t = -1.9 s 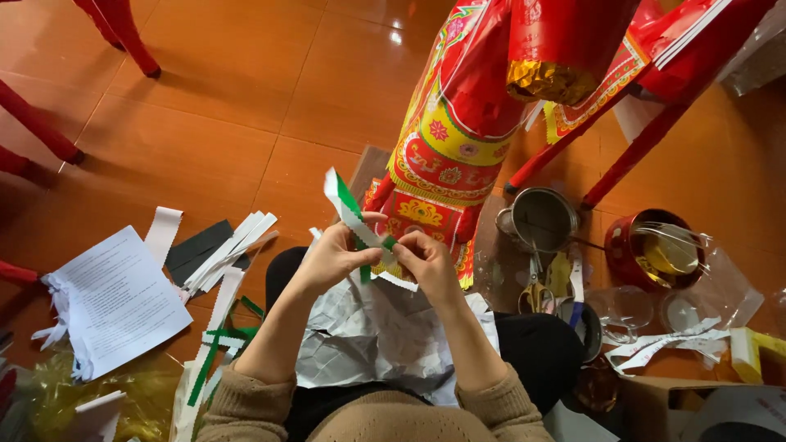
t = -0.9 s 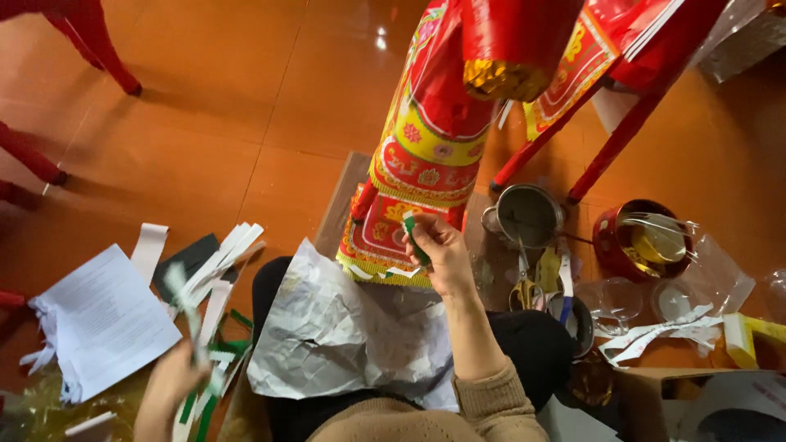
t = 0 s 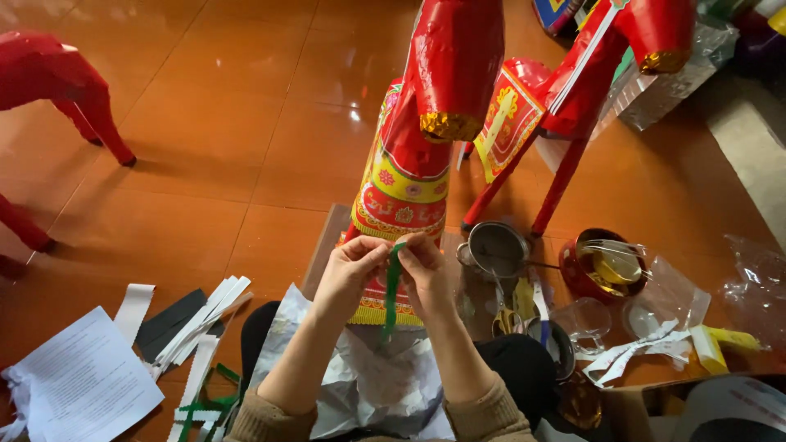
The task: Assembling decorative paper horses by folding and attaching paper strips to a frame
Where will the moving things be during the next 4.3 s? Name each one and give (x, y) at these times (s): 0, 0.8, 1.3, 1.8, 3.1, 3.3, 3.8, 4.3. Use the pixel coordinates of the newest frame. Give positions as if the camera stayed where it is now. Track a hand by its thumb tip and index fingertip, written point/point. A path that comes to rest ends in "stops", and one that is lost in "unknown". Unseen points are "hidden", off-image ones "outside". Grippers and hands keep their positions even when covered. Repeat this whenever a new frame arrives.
green paper strip: (393, 282) (438, 259) (405, 231) (395, 137) (433, 121) (425, 131) (412, 135) (418, 135)
left hand: (388, 248)/(390, 247) (187, 302)/(186, 338) (342, 251)/(347, 205) (294, 74)/(302, 81) (315, 95)/(312, 98) (363, 101)/(357, 101) (395, 98)/(390, 99) (396, 95)/(389, 95)
right hand: (394, 248)/(400, 247) (449, 220)/(452, 222) (391, 232)/(384, 213) (487, 213)/(483, 197) (556, 137)/(554, 138) (491, 121)/(491, 119) (450, 104)/(449, 111) (448, 102)/(451, 105)

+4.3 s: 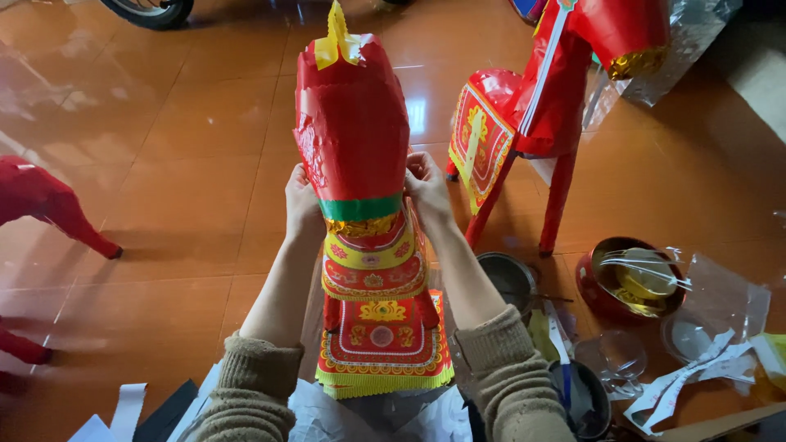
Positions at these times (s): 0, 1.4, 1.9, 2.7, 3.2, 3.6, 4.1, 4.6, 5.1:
green paper strip: (362, 207) (379, 200) (380, 200) (356, 203) (354, 201) (365, 199) (364, 200) (360, 202) (349, 203)
left hand: (329, 168)/(323, 168) (306, 226)/(310, 196) (325, 217)/(325, 207) (316, 291)/(319, 268) (300, 186)/(300, 171) (325, 175)/(333, 160) (322, 192)/(339, 165) (313, 191)/(327, 162) (250, 229)/(272, 212)
right hand: (390, 163)/(396, 164) (455, 297)/(460, 295) (460, 287)/(468, 281) (359, 303)/(314, 285) (421, 203)/(411, 187) (403, 197)/(379, 184) (398, 192)/(378, 179) (397, 198)/(379, 187) (430, 234)/(428, 214)

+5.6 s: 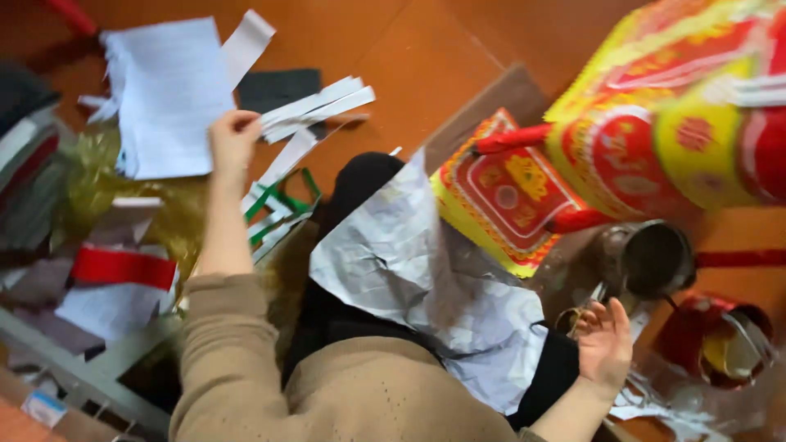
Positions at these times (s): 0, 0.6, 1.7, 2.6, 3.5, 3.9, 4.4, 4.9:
white fringed paper tassel: hidden hidden (483, 236) (539, 267) (564, 290) (553, 271) outside outside
white fringed paper tassel: hidden hidden (589, 241) (586, 255) (605, 305) (595, 269) outside outside
left hand: (260, 124)/(260, 118) (369, 114)/(366, 115) (522, 249)/(526, 236) (628, 301)/(593, 301) (640, 335)/(654, 311) (640, 316)/(659, 293) outside outside
right hand: (618, 319)/(614, 302) (612, 305)/(606, 293) (640, 246)/(641, 242) (677, 281)/(673, 272) (702, 346)/(711, 350) (674, 330)/(676, 326) outside outside

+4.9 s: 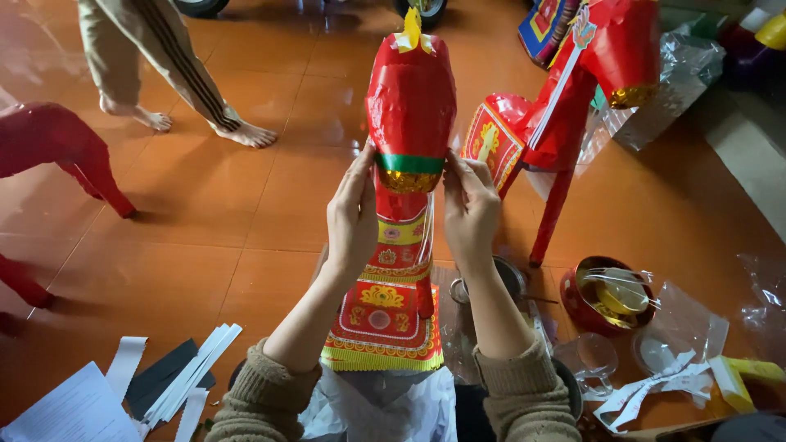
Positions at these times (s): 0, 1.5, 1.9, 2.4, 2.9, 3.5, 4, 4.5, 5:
white fringed paper tassel: (367, 190) (379, 222) (505, 212) stops
white fringed paper tassel: (430, 215) (425, 221) (425, 236) stops
left hand: (366, 177)/(371, 146) (369, 184)/(375, 142) (349, 189)/(351, 147) (301, 248)/(290, 216) (151, 422)/(143, 413) outside outside (209, 365)/(209, 349) (225, 337)/(221, 336)
right hand: (449, 172)/(450, 149) (451, 181)/(440, 160) (455, 185)/(451, 163) (441, 259)/(441, 256) (468, 335)/(464, 331) (467, 346)/(467, 346) (466, 350)/(466, 348) (469, 341)/(468, 338) (464, 340)/(462, 337)

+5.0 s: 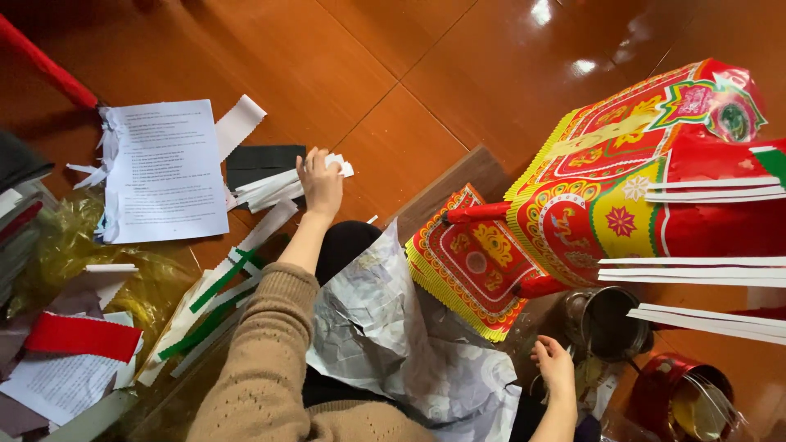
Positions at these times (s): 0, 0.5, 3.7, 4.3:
left hand: (340, 175)/(338, 173) (339, 170)/(335, 159) (399, 325)/(410, 312) (394, 332)/(407, 320)
right hand: (537, 342)/(535, 336) (536, 341)/(534, 335) outside outside

